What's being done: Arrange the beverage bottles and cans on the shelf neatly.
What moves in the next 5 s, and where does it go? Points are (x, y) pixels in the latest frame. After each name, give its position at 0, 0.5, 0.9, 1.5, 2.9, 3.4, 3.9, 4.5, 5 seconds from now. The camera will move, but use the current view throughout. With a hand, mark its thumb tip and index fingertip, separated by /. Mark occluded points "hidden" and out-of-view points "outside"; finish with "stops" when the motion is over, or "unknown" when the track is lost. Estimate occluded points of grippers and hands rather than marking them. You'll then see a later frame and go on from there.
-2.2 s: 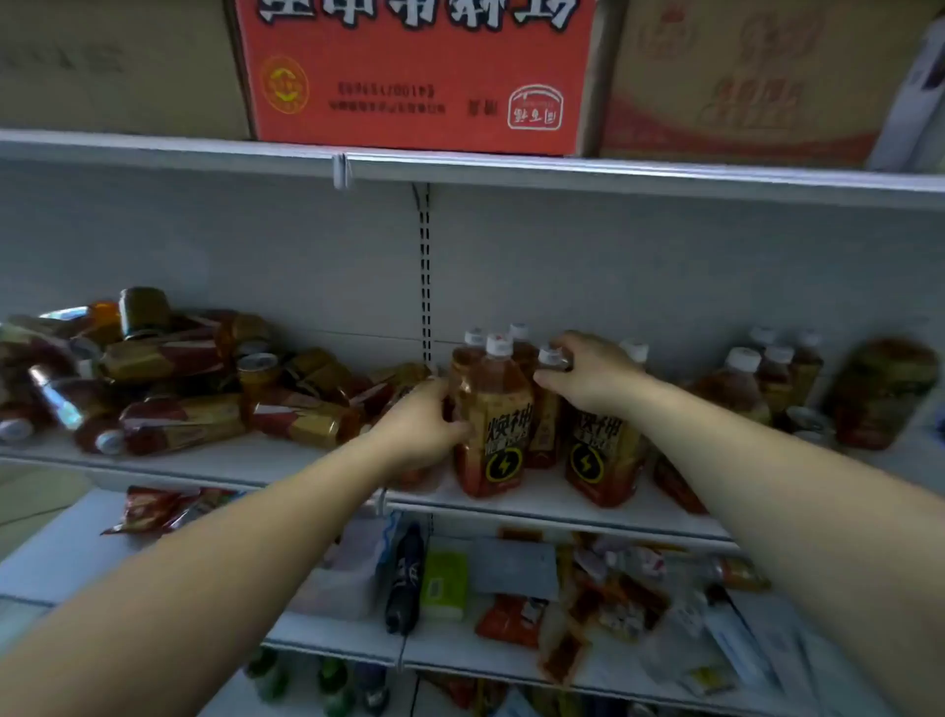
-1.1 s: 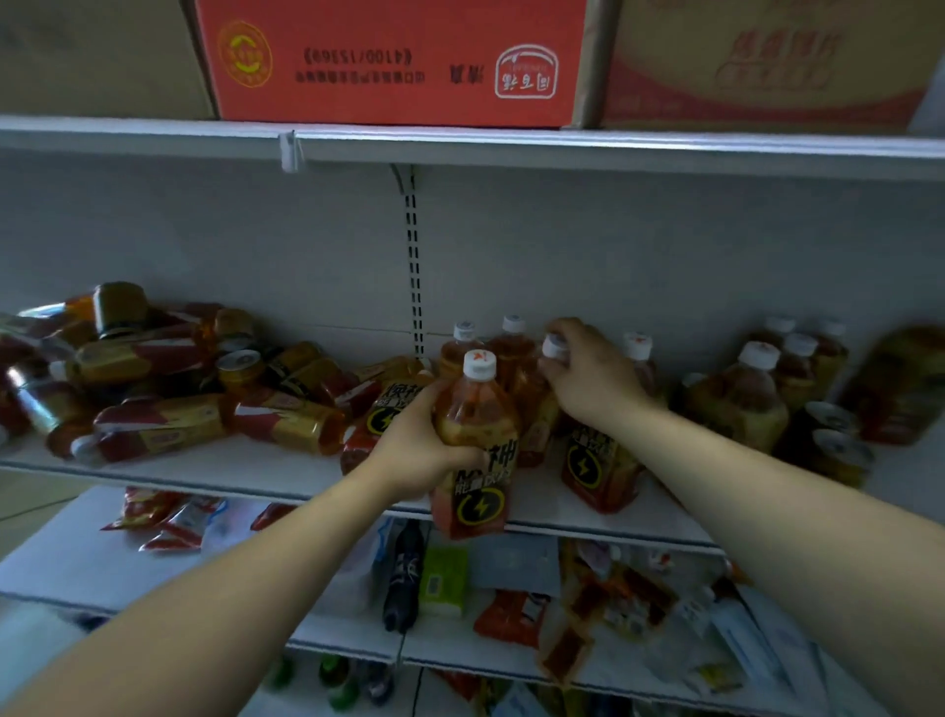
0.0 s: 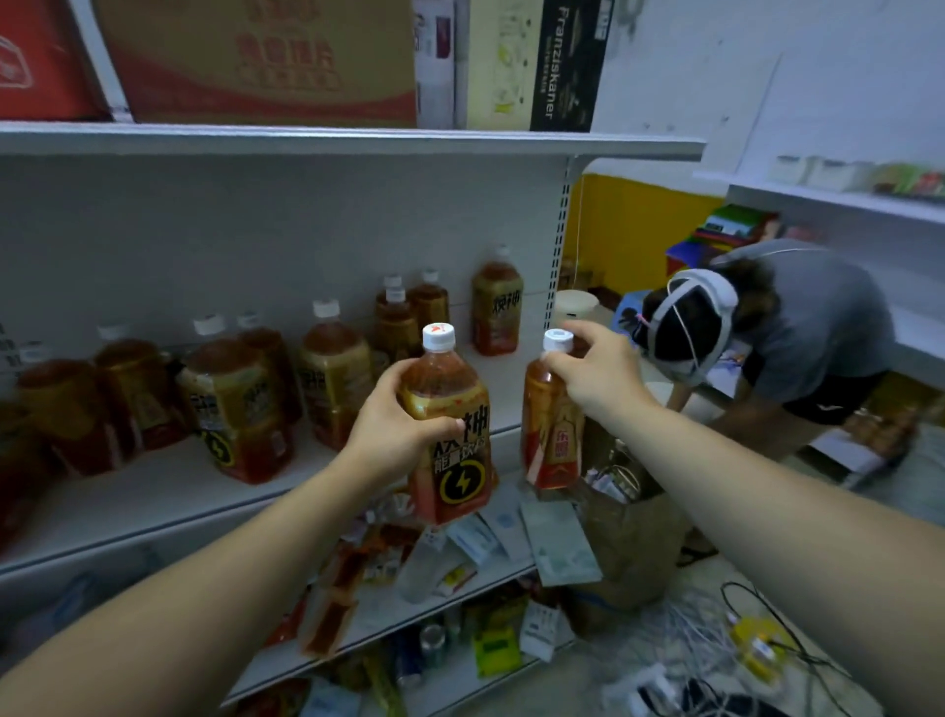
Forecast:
large energy drink bottle: (446, 432) (450, 376) (466, 364) (554, 339) (534, 301) (536, 298) (536, 298) (545, 296) (542, 285)
small amber drink bottle: (552, 417) (501, 372) (469, 354) (453, 339) (453, 339) (461, 328) (462, 317) (464, 308) (464, 308)
left hand: (464, 425)/(428, 361) (466, 375)/(430, 324) (480, 365)/(446, 316) (555, 341)/(511, 301) (477, 322)/(450, 279) (473, 324)/(447, 284) (465, 315)/(443, 282) (481, 329)/(457, 310) (372, 373)/(349, 347)
right hand: (544, 349)/(560, 319) (500, 317)/(502, 305) (475, 305)/(480, 299) (554, 321)/(555, 300) (531, 306)/(548, 266) (529, 305)/(544, 270) (527, 309)/(545, 272) (526, 286)/(540, 249) (407, 331)/(401, 298)

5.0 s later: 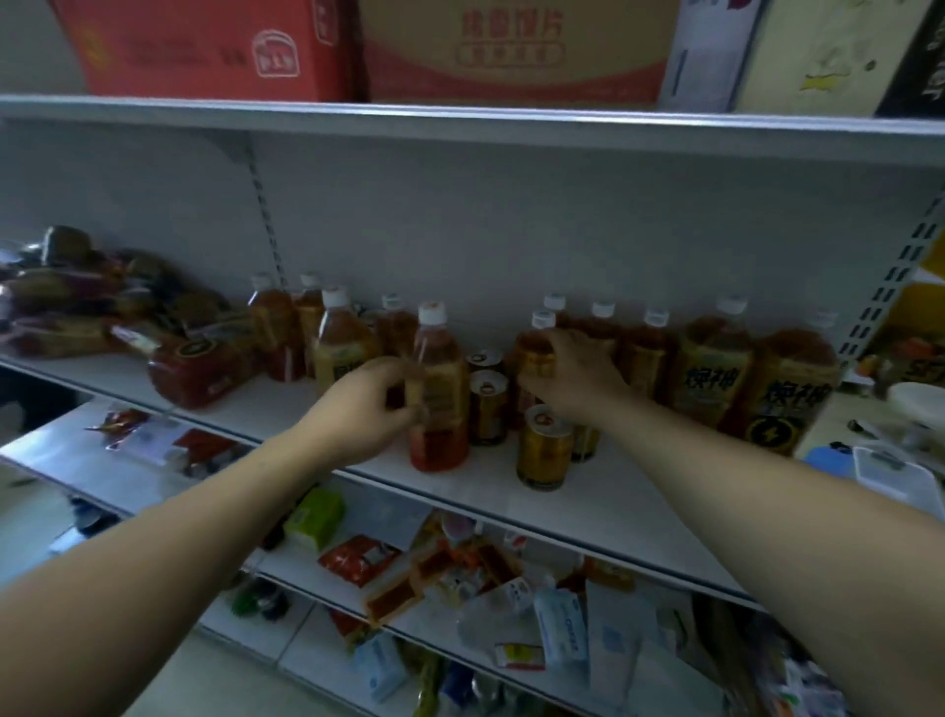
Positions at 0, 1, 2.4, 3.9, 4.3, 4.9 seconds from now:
large energy drink bottle: (344, 352) (345, 379) (666, 441) (702, 417) (726, 422) (726, 422)
large energy drink bottle: (437, 392) (431, 406) (805, 466) (807, 427) stops
gold drink can: (487, 407) (487, 407) (487, 407) (488, 410) (486, 407) (389, 430)
gold drink can: (545, 446) (545, 446) (545, 446) (545, 446) (535, 444) (461, 440)
left hand: (429, 403)/(429, 365) (343, 399)/(309, 331) (709, 461)/(668, 375) (534, 406)/(529, 386) (497, 433)/(494, 381) (394, 435)/(387, 397)
right hand: (517, 370)/(540, 328) (401, 402)/(446, 352) (818, 459)/(856, 392) (647, 365)/(681, 319) (529, 418)/(552, 405) (444, 436)/(471, 406)

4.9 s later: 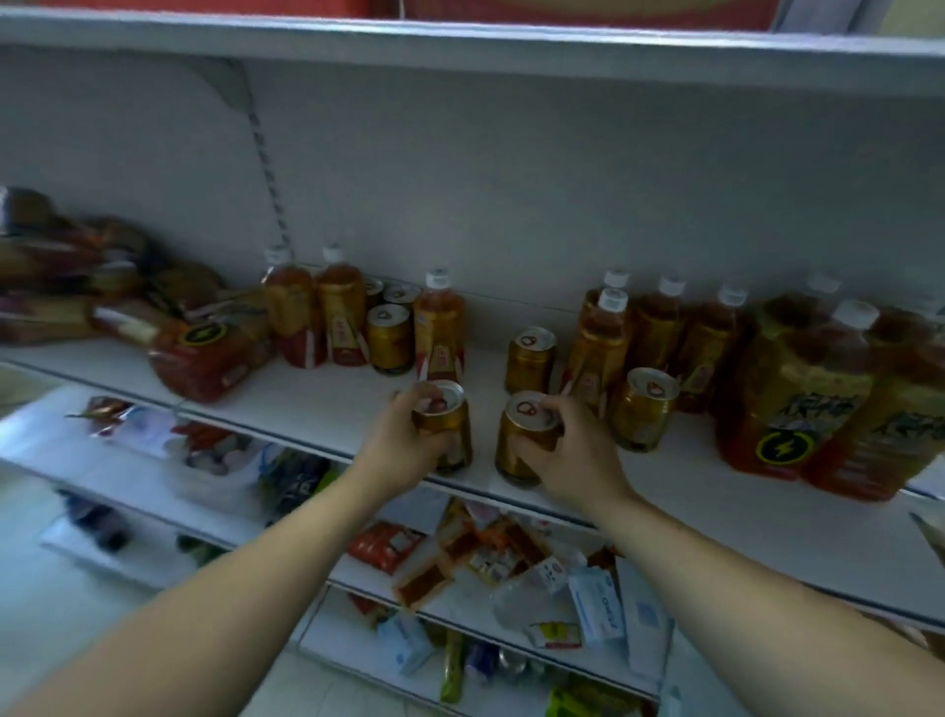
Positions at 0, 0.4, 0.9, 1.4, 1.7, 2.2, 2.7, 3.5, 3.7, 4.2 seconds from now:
gold drink can: (442, 426) (306, 403) (282, 364) (284, 347) stops
gold drink can: (527, 438) (390, 408) (351, 362) (351, 349) stops
gold drink can: (530, 361) (530, 361) (530, 361) (530, 361) (531, 360) (506, 395) (321, 408) (275, 384) stops
gold drink can: (642, 408) (642, 408) (642, 408) (642, 408) (636, 396) (606, 427) (415, 413) (340, 387) stops
small amber drink bottle: (294, 310) (294, 310) (294, 310) (294, 310) (294, 310) (294, 310) (294, 310) (294, 310) (294, 310) (296, 284)
left hand: (455, 435)/(442, 391) (316, 415)/(299, 364) (287, 372)/(271, 314) (462, 368)/(464, 317) (551, 380)/(528, 327) (517, 410)/(490, 359) (340, 417)/(322, 378) (265, 332)/(264, 305) (284, 293)/(265, 258) (307, 297)/(302, 260)
right hand: (511, 434)/(534, 399) (373, 401)/(395, 368) (331, 362)/(357, 327) (522, 367)/(534, 356) (596, 393)/(635, 357) (579, 430)/(621, 383) (387, 419)/(426, 355) (326, 331)/(365, 291) (369, 287)/(409, 245) (401, 310)/(436, 274)

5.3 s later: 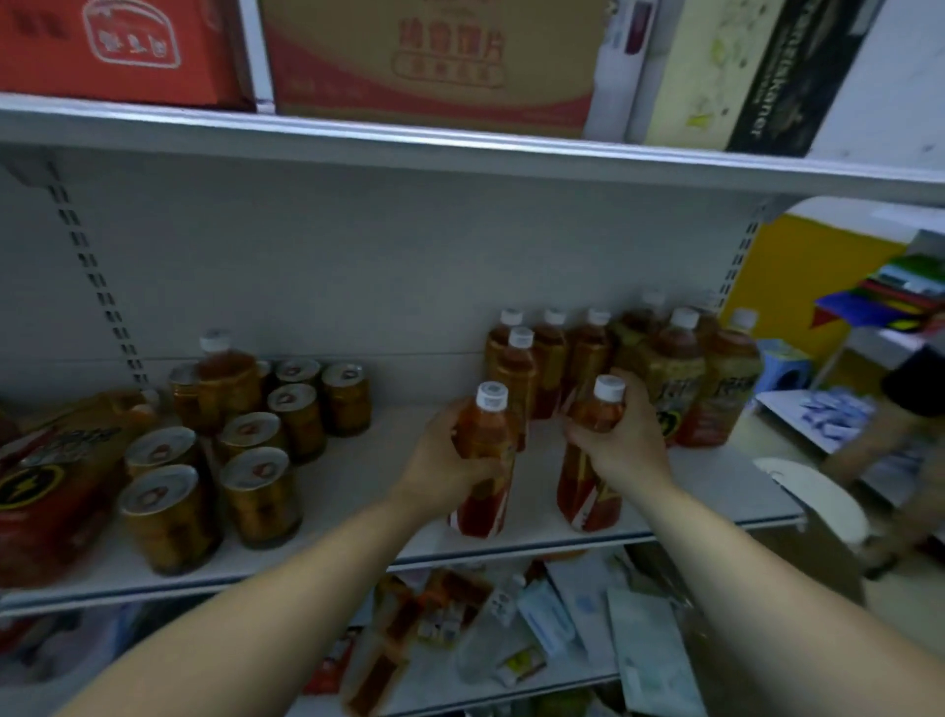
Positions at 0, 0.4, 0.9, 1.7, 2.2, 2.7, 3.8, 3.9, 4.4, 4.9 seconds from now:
small amber drink bottle: (483, 461) (544, 445) (563, 417) (563, 400) (557, 394) (561, 387) stops
small amber drink bottle: (594, 455) (620, 443) (621, 421) (609, 404) (602, 398) (598, 390) hidden hidden hidden (606, 370)
small amber drink bottle: (227, 384) (227, 384) (227, 384) (227, 384) (227, 384) (227, 384) (227, 384) (227, 384) (207, 353) (401, 407)
left hand: (504, 466)/(497, 412) (568, 465)/(542, 396) (571, 432)/(543, 353) (557, 440)/(519, 361) (562, 426)/(484, 367) (557, 425)/(487, 365) (190, 477)/(162, 419) (209, 470)/(181, 415) (211, 472)/(184, 421) (328, 463)/(319, 406)
right hand: (560, 418)/(597, 374) (608, 441)/(626, 385) (621, 417)/(636, 365) (620, 408)/(636, 346) (614, 426)/(641, 365) (608, 417)/(637, 357) (215, 421)/(271, 367) (211, 407)/(263, 358) (171, 344)/(218, 299) (374, 390)/(404, 348)

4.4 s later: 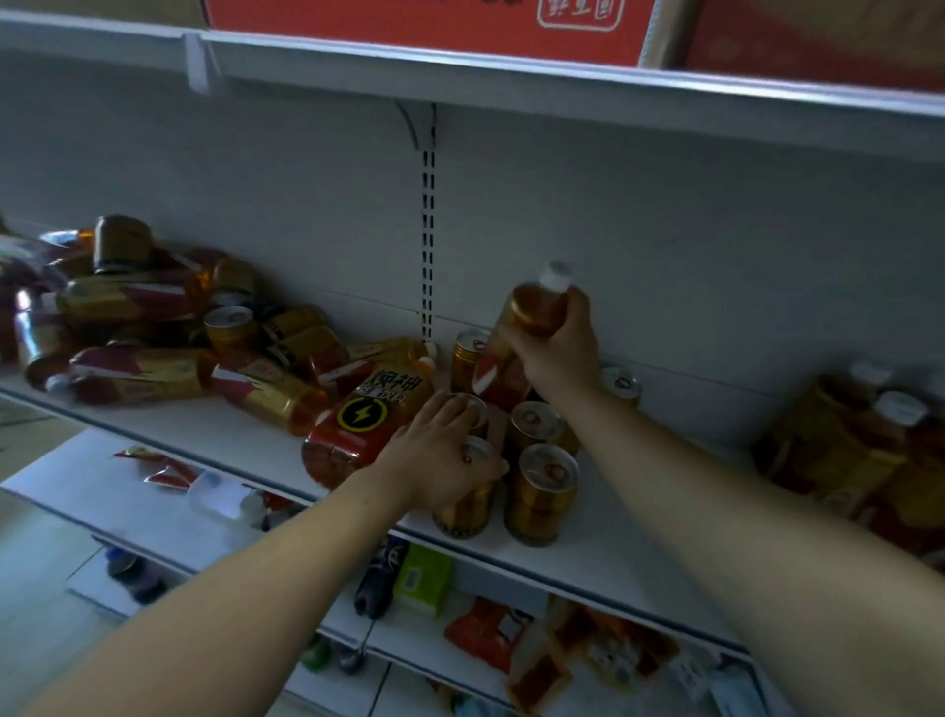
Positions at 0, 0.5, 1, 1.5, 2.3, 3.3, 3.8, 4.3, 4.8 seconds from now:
small amber drink bottle: (523, 337) (765, 476) outside outside outside stops
large energy drink bottle: (368, 420) (368, 420) (368, 420) (368, 420) (368, 420) (377, 423) (353, 403) (412, 381) (834, 556)
left hand: (509, 459)/(481, 394) (635, 497)/(618, 423) (860, 640)/(800, 554) (848, 636)/(793, 549) (604, 484)/(599, 423) (377, 419)/(344, 391) (340, 452)/(311, 393) (328, 405)/(392, 369) (644, 538)/(650, 463)
right hand: (501, 323)/(544, 284) (728, 441)/(801, 407) outside outside (772, 437)/(828, 371) (373, 364)/(426, 363) (338, 365)/(395, 337) (391, 335)/(493, 279) (809, 504)/outside

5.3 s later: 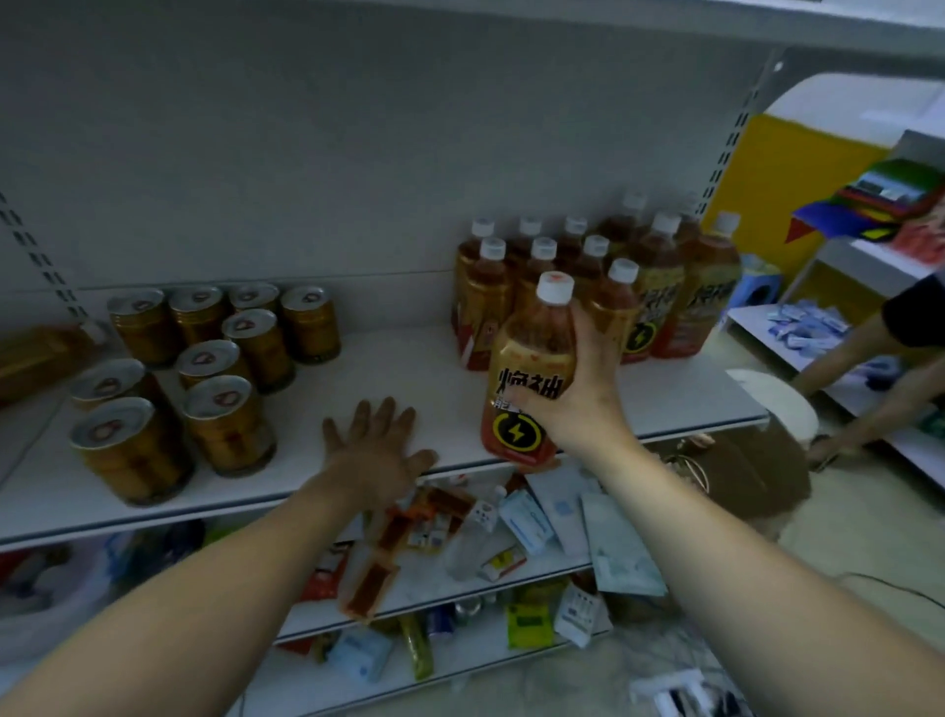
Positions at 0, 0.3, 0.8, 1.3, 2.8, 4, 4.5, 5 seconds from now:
large energy drink bottle: (532, 374) (572, 374) (696, 335) (702, 323) hidden hidden hidden hidden
small amber drink bottle: hidden hidden hidden hidden outside outside outside (151, 365)
small amber drink bottle: (41, 362) hidden hidden hidden (21, 378) outside (39, 351) (381, 349)
left hand: (432, 447)/(410, 403) (489, 438)/(478, 396) (547, 420)/(490, 379) (544, 423)/(492, 381) outside outside outside (124, 391)/(118, 318)
right hand: (507, 386)/(566, 299) (547, 387)/(605, 301) (666, 348)/(712, 271) (672, 345)/(695, 263) outside outside outside (267, 319)/(370, 267)

